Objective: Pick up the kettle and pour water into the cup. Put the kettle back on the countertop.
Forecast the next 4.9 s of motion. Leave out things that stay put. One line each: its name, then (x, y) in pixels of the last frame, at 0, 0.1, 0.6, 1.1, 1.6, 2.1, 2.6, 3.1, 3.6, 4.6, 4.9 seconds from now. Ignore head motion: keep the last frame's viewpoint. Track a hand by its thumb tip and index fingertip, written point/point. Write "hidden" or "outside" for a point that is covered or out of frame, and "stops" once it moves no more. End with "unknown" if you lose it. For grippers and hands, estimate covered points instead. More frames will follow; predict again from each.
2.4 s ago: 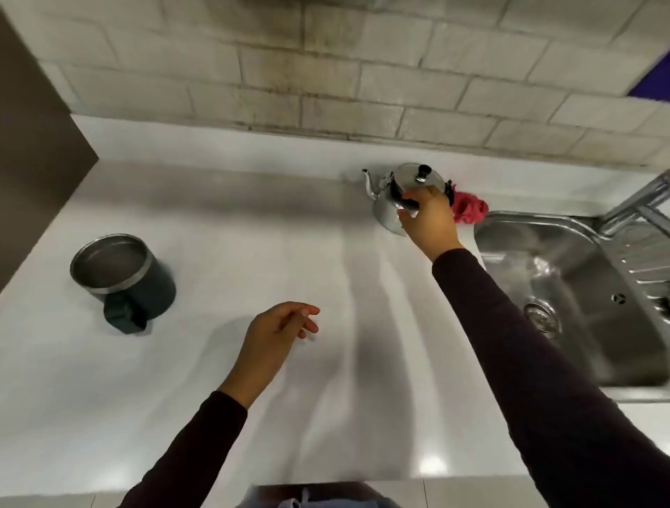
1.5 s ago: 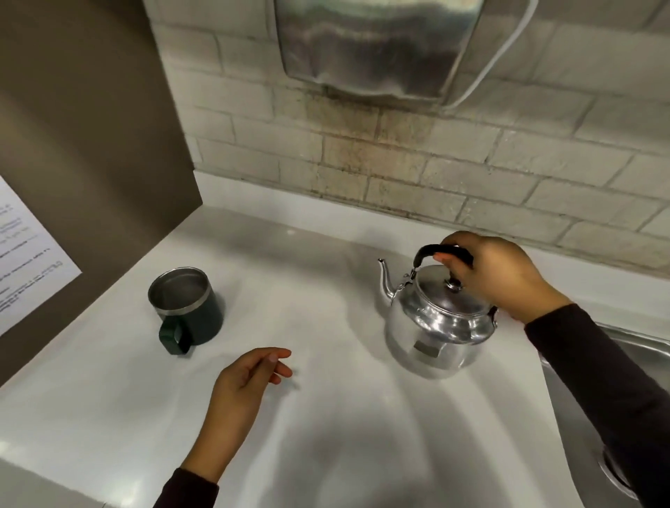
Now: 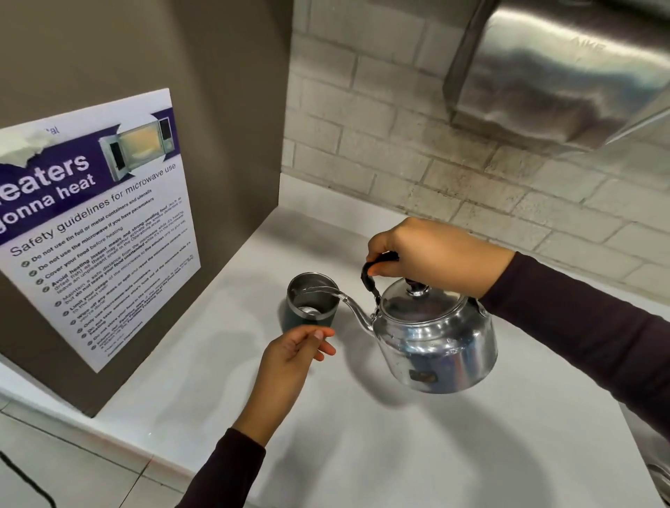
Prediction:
silver metal kettle: (434, 337) (436, 338) (440, 337) (453, 333) (461, 336) (468, 333) (458, 335) (516, 369) (551, 341) (542, 311) (545, 313)
left hand: (318, 330)/(336, 333) (319, 328)/(336, 331) (317, 326)/(333, 330) (318, 327)/(335, 330) (321, 328)/(338, 331) (323, 330)/(340, 333) (352, 335)/(369, 339) (421, 350)/(442, 356) (491, 352)/(513, 359) (484, 344)/(504, 349) (434, 334)/(454, 339)
right hand: (369, 267)/(373, 265) (369, 268)/(374, 266) (368, 267)/(373, 264) (374, 265)/(379, 259) (378, 265)/(384, 260) (383, 264)/(391, 258) (427, 267)/(431, 256) (529, 297)/(540, 301) (582, 297)/(581, 294) (558, 326)/(547, 309) (493, 340)/(483, 331)

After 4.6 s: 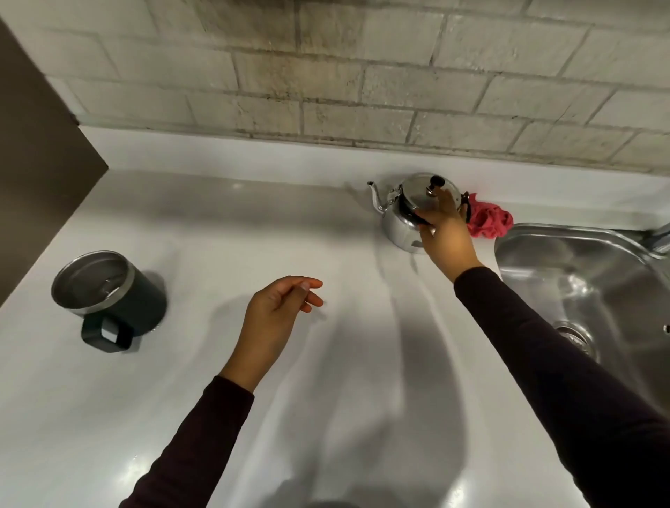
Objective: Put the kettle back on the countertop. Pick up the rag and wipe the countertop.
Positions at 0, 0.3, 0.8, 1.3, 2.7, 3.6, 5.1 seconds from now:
dark green mug: (110, 296) (110, 296) (110, 296) (110, 296) (110, 296) (56, 278) (58, 298)
red rag: (489, 219) (489, 219) (489, 219) (481, 216) (227, 316) (227, 268) (220, 357)
left hand: (302, 283)/(321, 283) (228, 291)/(247, 291) (242, 297)/(260, 298) (358, 279)/(377, 283) (57, 350)/(79, 338) (49, 300)/(22, 340) (61, 322)/(41, 359)
right hand: (424, 228)/(412, 211) (338, 268)/(328, 260) (371, 286)/(363, 279) (489, 239)/(482, 230) (177, 374)/(178, 353) (180, 274)/(171, 254) (169, 391)/(166, 375)

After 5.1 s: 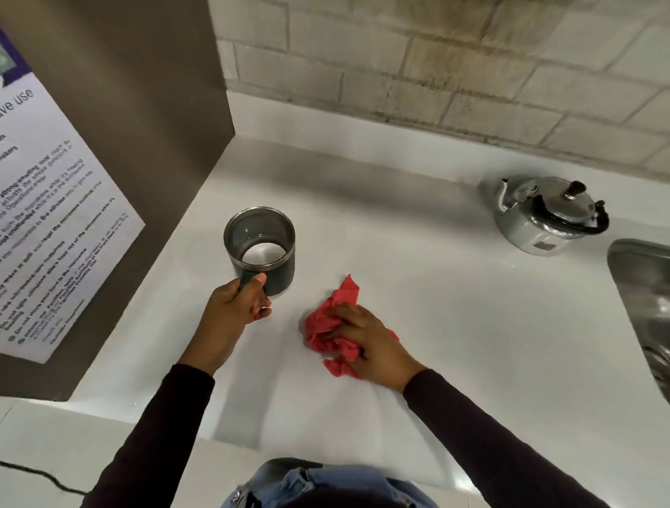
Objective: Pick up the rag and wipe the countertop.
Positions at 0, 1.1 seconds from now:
dark green mug: (261, 249) (290, 261)
red rag: (337, 327) (395, 330)
left hand: (261, 272)/(251, 302) (337, 276)/(340, 302)
right hand: (331, 349)/(324, 334) (389, 351)/(383, 328)

